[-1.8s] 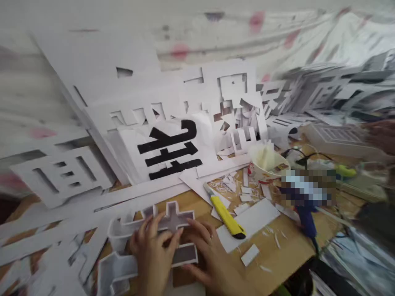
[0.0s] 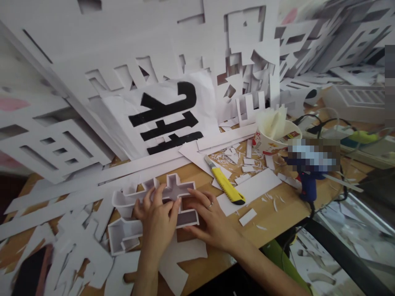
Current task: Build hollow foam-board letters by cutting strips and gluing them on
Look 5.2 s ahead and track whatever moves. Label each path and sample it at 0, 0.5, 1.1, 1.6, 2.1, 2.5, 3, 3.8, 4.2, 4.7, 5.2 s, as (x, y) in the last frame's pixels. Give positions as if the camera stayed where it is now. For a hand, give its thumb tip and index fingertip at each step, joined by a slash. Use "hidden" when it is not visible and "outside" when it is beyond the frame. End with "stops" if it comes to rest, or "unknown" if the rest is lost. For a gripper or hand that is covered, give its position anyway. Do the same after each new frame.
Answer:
hollow white foam-board character: (152, 212) (152, 213) (152, 213) (150, 214) (150, 218) (149, 220) (149, 220) (150, 217) (150, 214) stops
left hand: (176, 199)/(177, 208) (174, 197)/(175, 206) (168, 197)/(168, 203) (171, 199)/(172, 199) (174, 199)/(174, 204) (177, 199)/(176, 207) (176, 200)/(177, 209) (176, 198)/(177, 209) (176, 198)/(177, 210) (177, 200)/(180, 208) (177, 200)/(179, 207)
right hand: (186, 227)/(185, 209) (185, 229)/(186, 211) (185, 231)/(186, 212) (184, 232)/(187, 211) (184, 232)/(186, 211) (185, 232)/(185, 212) (184, 230)/(184, 210) (187, 227)/(185, 210) (187, 226)/(185, 210) (187, 228)/(186, 211) (320, 198)/(325, 206)

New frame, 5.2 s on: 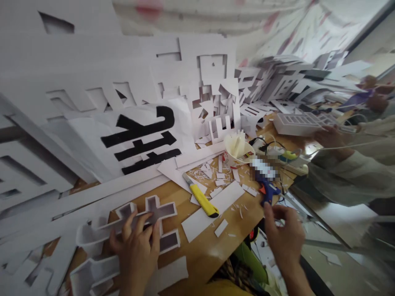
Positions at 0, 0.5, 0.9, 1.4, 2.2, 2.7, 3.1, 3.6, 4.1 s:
hollow white foam-board character: (125, 245) (123, 251) (125, 249) (125, 249) (124, 251) (125, 249) (123, 253) (124, 253) (129, 249)
blue hot glue gun: (267, 188) (268, 191) (269, 193) (279, 183) (255, 188) stops
right hand: (267, 207)/(270, 212) (262, 199)/(267, 212) (269, 201)/(267, 210) (269, 197)/(275, 195) (250, 196)/(255, 201) (252, 207)/(258, 206) (267, 225)/(265, 227) (267, 230)/(262, 228) (265, 223)/(260, 217)

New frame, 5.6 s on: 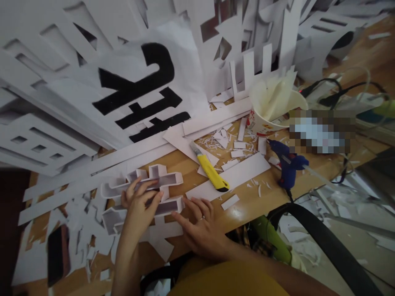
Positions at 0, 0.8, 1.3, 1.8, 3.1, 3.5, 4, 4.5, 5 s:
hollow white foam-board character: (141, 200) (142, 199) (139, 203) (136, 204) (137, 205) (136, 204) (140, 202) (137, 205) (135, 206)
right hand: (183, 229)/(173, 214) (187, 227)/(173, 214) (192, 223)/(173, 213) (191, 222)/(174, 212) (192, 223)/(173, 212) (192, 222)/(173, 212) (192, 224)/(173, 213) (187, 225)/(172, 211) (184, 226)/(173, 211)

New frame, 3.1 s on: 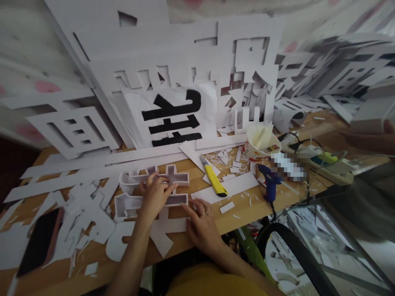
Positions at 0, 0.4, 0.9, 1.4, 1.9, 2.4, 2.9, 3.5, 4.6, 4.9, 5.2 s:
left hand: (175, 183)/(173, 195) (175, 184)/(173, 196) (177, 185)/(173, 195) (175, 188)/(171, 194) (175, 187)/(168, 196) (163, 191)/(153, 200) (149, 188)/(156, 174) (143, 181)/(168, 161) (176, 207)/(176, 188) (177, 206)/(176, 188) (175, 204)/(177, 189)
right hand: (194, 221)/(182, 205) (193, 221)/(181, 205) (193, 223)/(181, 205) (188, 223)/(180, 206) (186, 224)/(180, 205) (196, 221)/(190, 205) (202, 217)/(194, 209) (154, 259)/(147, 210) (194, 217)/(185, 202) stops

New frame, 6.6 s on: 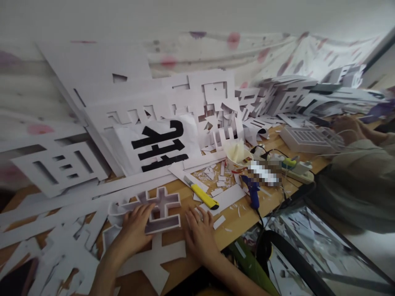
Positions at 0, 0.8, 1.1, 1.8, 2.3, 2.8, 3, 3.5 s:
hollow white foam-board character: (142, 217) (152, 220) (151, 222) (151, 222) (152, 228) (142, 228) stops
yellow utility knife: (202, 193) (202, 193) (202, 193) (200, 192) (203, 188) (224, 188) (223, 187) (223, 190)
flat hooked foam-board character piece: (148, 259) (180, 226) (180, 223) stops
left hand: (146, 230)/(156, 206) (163, 202)/(146, 206) (148, 210)/(139, 211) (138, 233)/(125, 222) (139, 237)/(122, 229) (143, 225)/(129, 217) (185, 204)/(180, 197) (202, 196)/(198, 193)
right hand: (190, 229)/(184, 212) (198, 221)/(194, 208) (194, 230)/(190, 218) (203, 200)/(209, 190) (208, 200)/(211, 193) (220, 200)/(223, 195) stops

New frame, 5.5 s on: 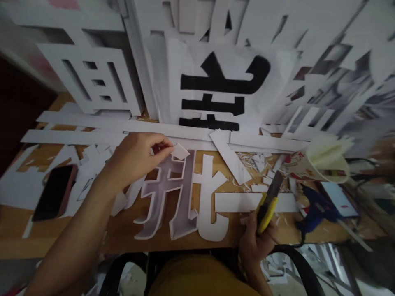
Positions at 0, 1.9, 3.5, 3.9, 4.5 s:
hollow white foam-board character: (170, 195) (170, 195) (176, 166) (178, 157) (178, 157)
yellow utility knife: (269, 205) (276, 214) (222, 189) (239, 197) (299, 259)
flat hooked foam-board character piece: (207, 197) (207, 197) (214, 167) (213, 168) (215, 170)
wide white foam-board strip: (253, 202) (223, 173) (109, 143) (156, 164) (212, 188)
left hand: (174, 150)/(172, 152) (202, 197)/(205, 194) (125, 169)/(136, 183) unknown
right hand: (253, 215)/(255, 215) (257, 223)/(260, 224) (207, 195)/(207, 187) (223, 199)/(223, 195) (279, 243)/(266, 244)

